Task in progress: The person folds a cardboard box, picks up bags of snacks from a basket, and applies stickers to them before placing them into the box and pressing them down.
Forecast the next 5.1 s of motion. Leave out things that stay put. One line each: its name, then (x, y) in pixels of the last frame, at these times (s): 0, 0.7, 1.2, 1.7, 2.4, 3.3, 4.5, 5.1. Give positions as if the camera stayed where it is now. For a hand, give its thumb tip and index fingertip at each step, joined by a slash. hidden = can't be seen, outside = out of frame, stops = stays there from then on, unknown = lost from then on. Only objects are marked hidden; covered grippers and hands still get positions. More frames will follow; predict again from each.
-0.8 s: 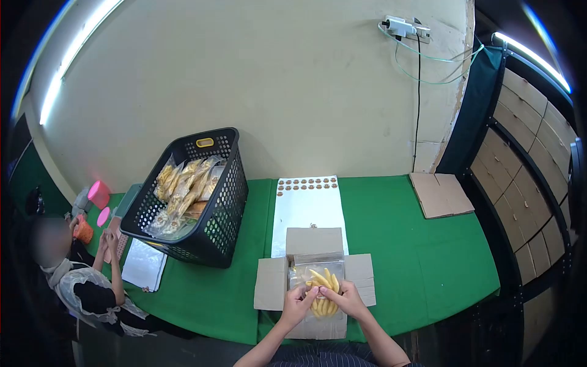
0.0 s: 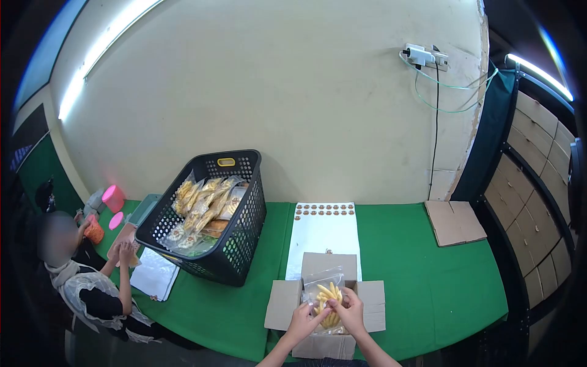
clear bag of yellow snack sticks: (327, 302) (323, 306) (321, 308) (319, 311) (320, 310) (323, 310) (334, 309) (334, 313)
left hand: (330, 312)/(322, 305) (322, 310)/(320, 312) (322, 314)/(321, 314) (320, 322)/(316, 319) (323, 319)/(318, 311) (319, 316)/(316, 312) (332, 310)/(334, 305) (333, 321)/(325, 309)
right hand: (330, 299)/(336, 292) (330, 306)/(334, 298) (330, 304)/(333, 300) (325, 309)/(328, 305) (325, 308)/(327, 304) (328, 314)/(331, 302) (339, 309)/(337, 306) (338, 307)/(334, 306)

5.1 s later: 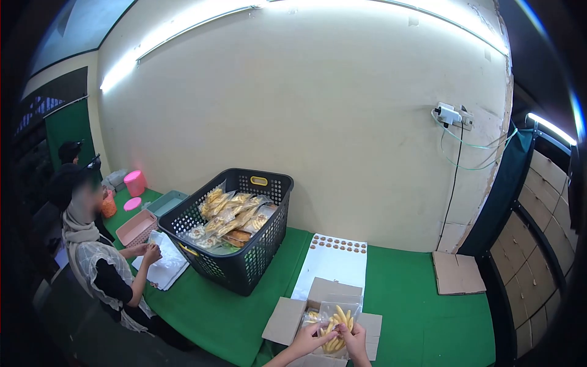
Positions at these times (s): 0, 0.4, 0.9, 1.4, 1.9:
clear bag of yellow snack sticks: (338, 328) (323, 332) (316, 328) (321, 326) (327, 327)
left hand: (336, 335)/(329, 325) (322, 333)/(317, 333) (312, 330)/(308, 328) (317, 335)/(315, 328) (326, 325)/(324, 325)
right hand: (342, 324)/(338, 323) (328, 330)/(326, 328) (318, 330)/(318, 324) (325, 332)/(323, 328) (331, 330)/(331, 326)

